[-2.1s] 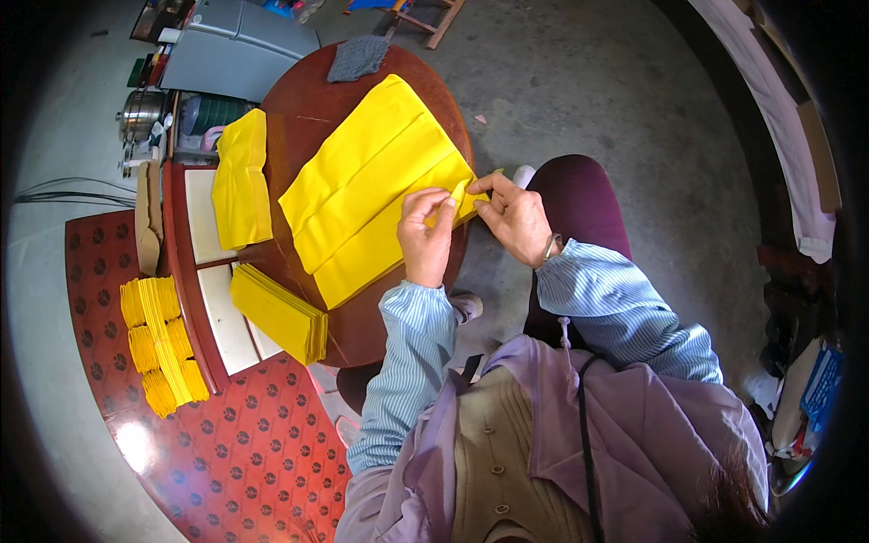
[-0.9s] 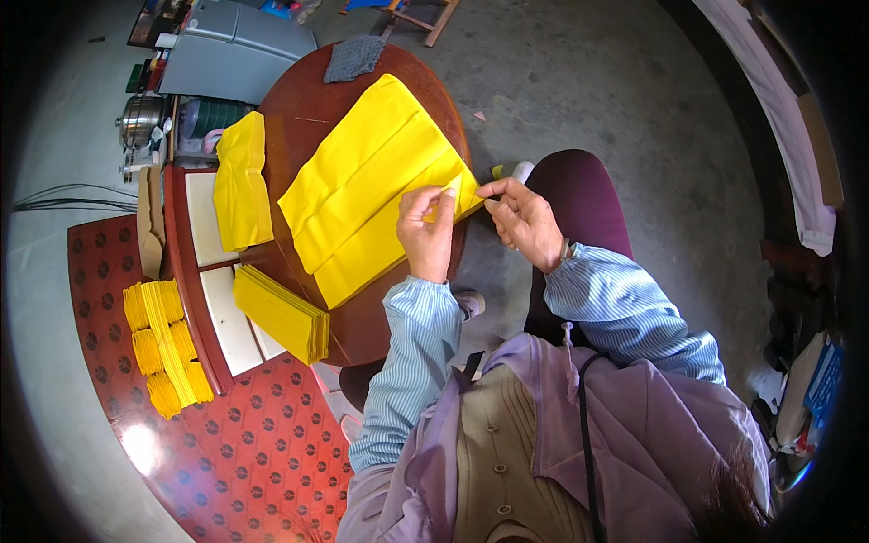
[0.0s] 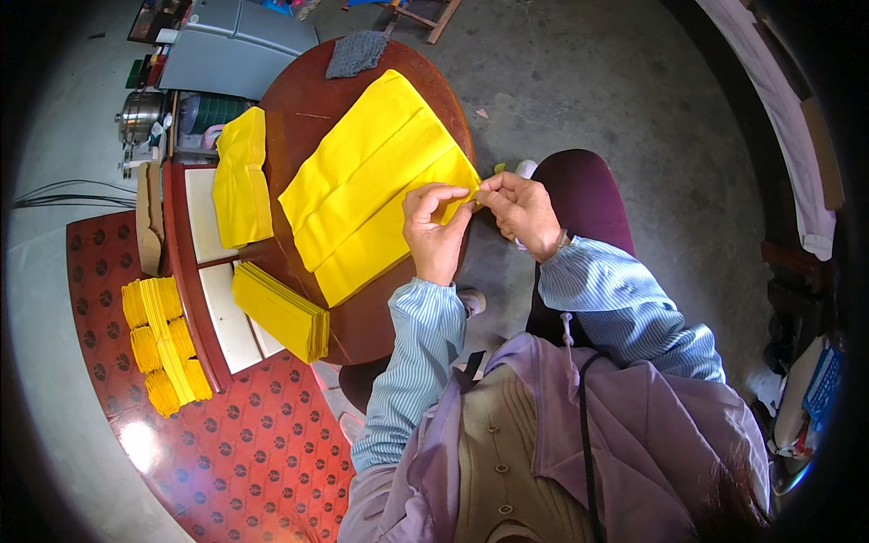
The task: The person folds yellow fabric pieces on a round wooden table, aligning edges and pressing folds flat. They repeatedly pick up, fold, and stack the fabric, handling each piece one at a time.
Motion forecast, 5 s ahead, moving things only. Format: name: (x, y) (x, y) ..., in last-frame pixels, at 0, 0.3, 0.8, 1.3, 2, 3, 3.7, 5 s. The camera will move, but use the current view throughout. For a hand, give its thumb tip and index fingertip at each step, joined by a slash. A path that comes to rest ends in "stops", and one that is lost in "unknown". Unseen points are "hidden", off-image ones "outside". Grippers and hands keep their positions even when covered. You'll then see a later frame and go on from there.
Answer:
right hand: (480, 192)/(478, 192) (482, 190)/(479, 192) (486, 191)/(479, 185) (497, 204)/(486, 193) (491, 200)/(474, 194) (479, 190)/(477, 194) (478, 192)/(475, 194) (484, 199)/(493, 193)

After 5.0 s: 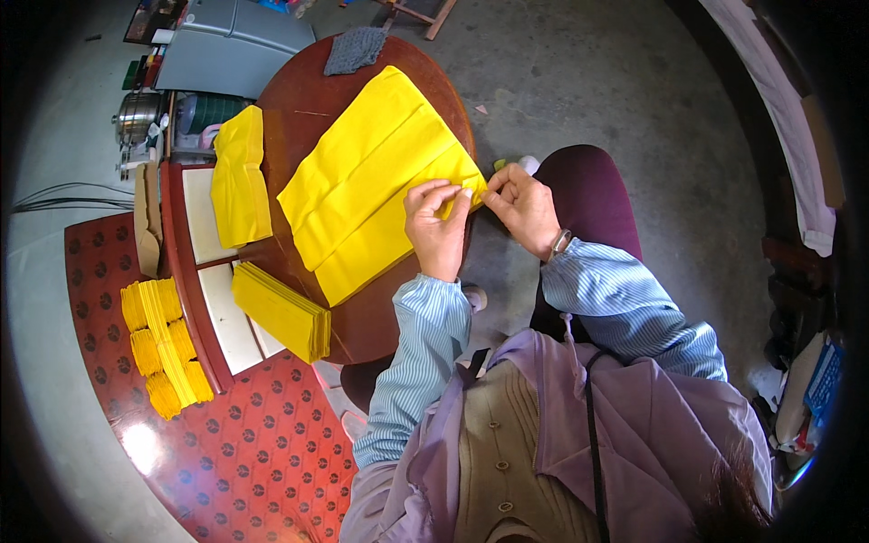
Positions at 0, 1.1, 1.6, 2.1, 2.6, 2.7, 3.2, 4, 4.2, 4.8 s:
left hand: (467, 195)/(458, 190) (467, 194)/(459, 190) (465, 193)/(457, 189) (464, 192)/(457, 189) (462, 191)/(455, 189) (461, 192)/(455, 190) (462, 191)/(456, 188) (475, 200)/(471, 191) (479, 202)/(474, 195) (482, 181)/(470, 184)
right hand: (486, 195)/(495, 190) (488, 196)/(492, 184) (494, 198)/(497, 190) (494, 202)/(493, 188) (487, 194)/(489, 186) (484, 192)/(487, 185) (485, 191)/(485, 189) (495, 178)/(499, 167) (482, 184)/(490, 176) (499, 172)/(498, 169)

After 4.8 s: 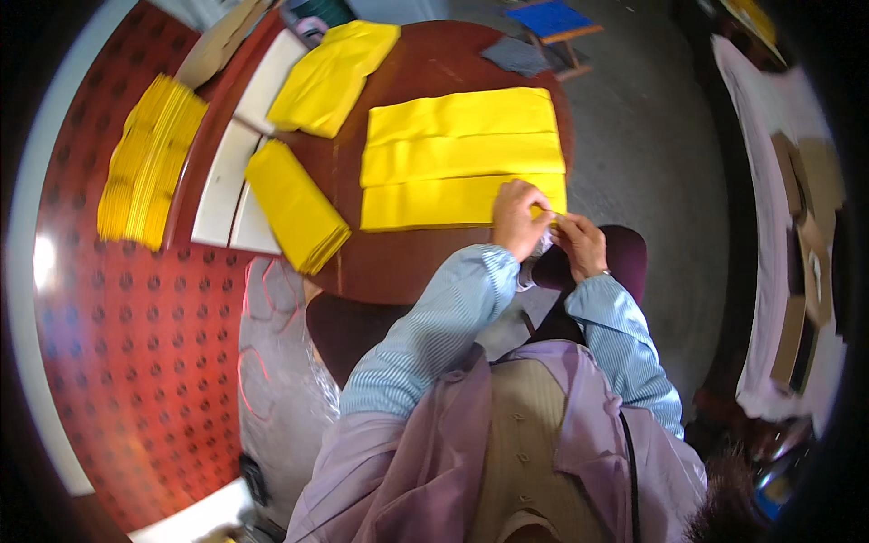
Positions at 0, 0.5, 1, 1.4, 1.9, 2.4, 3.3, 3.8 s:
yellow fabric piece: (464, 168) (465, 171) (459, 166) (448, 158) (488, 220) (461, 189) (461, 181) (463, 173)
left hand: (551, 214)/(543, 210) (483, 216)/(478, 204) (447, 185)/(449, 183) (461, 168)/(462, 167) (448, 248)/(456, 208) (404, 172)/(423, 158) (374, 162)/(348, 144) (385, 229)/(386, 180)
right hand: (560, 217)/(556, 215) (569, 214)/(564, 215) (525, 184)/(519, 166) (516, 190)/(515, 178) (523, 166)/(502, 119) (540, 174)/(535, 172) (563, 163)/(573, 146) (576, 214)/(569, 172)

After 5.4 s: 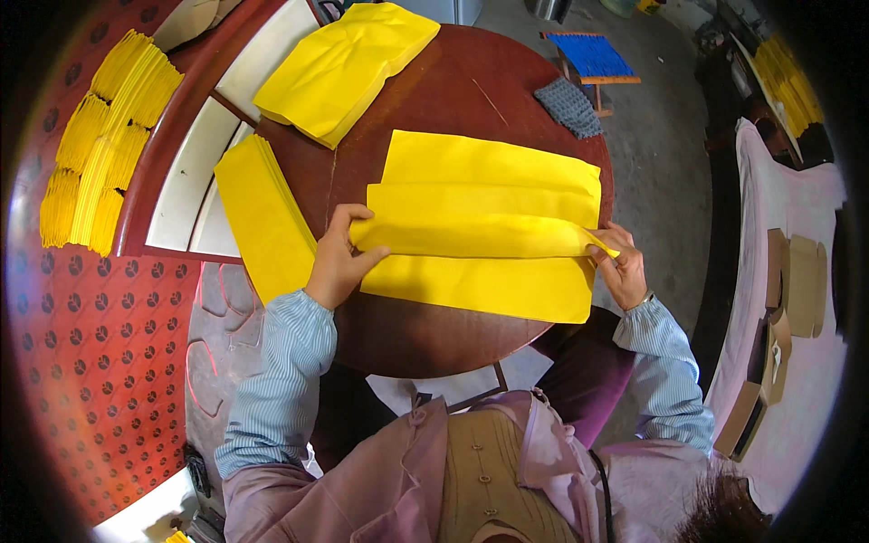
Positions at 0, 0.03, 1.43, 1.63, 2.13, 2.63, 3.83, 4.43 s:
left hand: (383, 251)/(372, 221) (384, 246)/(370, 218) (388, 242)/(364, 222) (386, 241)/(359, 220) (383, 236)/(347, 215) (386, 234)/(347, 217) (473, 234)/(443, 181) (449, 222)/(405, 171)
right hand: (591, 250)/(585, 237) (591, 248)/(586, 236) (584, 239)/(595, 232) (588, 237)/(593, 231) (588, 236)/(595, 235) (589, 233)/(594, 231) (585, 232)/(598, 206) (538, 236)/(567, 197)

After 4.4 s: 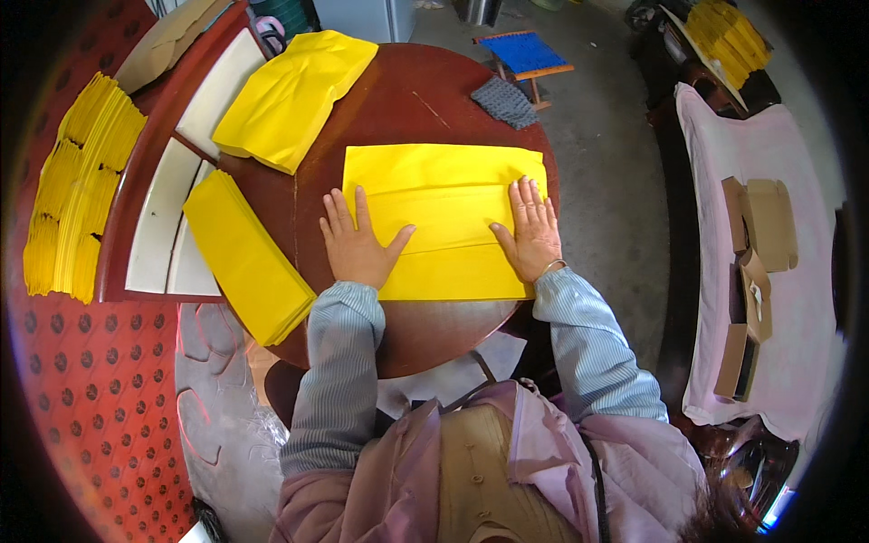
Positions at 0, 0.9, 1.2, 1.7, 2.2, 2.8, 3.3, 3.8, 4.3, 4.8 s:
left hand: (408, 226)/(361, 186) (402, 243)/(391, 247) (397, 242)/(387, 245) (408, 244)/(414, 235) (377, 259)/(385, 251) (393, 250)/(395, 236) (379, 262)/(384, 254) (379, 267)/(385, 257) (388, 265)/(380, 260) (396, 262)/(389, 257)
right hand: (494, 225)/(515, 185) (475, 238)/(475, 231) (485, 245)/(488, 240) (453, 243)/(449, 230) (484, 257)/(487, 247) (518, 239)/(522, 237) (450, 259)/(446, 244) (474, 261)/(472, 247) (507, 250)/(510, 241) (536, 241)/(540, 238)

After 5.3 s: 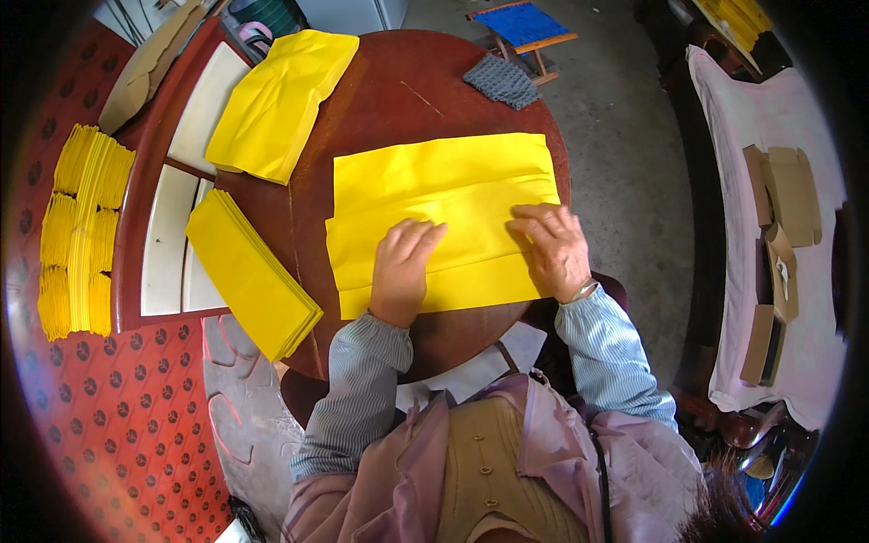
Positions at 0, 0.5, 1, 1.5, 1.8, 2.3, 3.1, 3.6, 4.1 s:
yellow fabric piece: (443, 228) (446, 228) (444, 228) (445, 227) (444, 231) (445, 229) (444, 225) (437, 227) (460, 237)
left hand: (424, 254)/(435, 239) (413, 275)/(412, 259) (431, 247)/(412, 214) (422, 247)/(405, 214) (468, 238)/(450, 198) (425, 233)/(367, 194) (400, 239)/(350, 213) (377, 274)/(380, 267) (432, 246)/(423, 239)
right hand: (524, 236)/(522, 222) (539, 257)/(538, 246) (540, 241)/(540, 219) (463, 232)/(483, 181) (468, 229)/(488, 178) (481, 229)/(496, 176) (475, 221)/(496, 171) (502, 182)/(503, 172) (530, 229)/(518, 213)

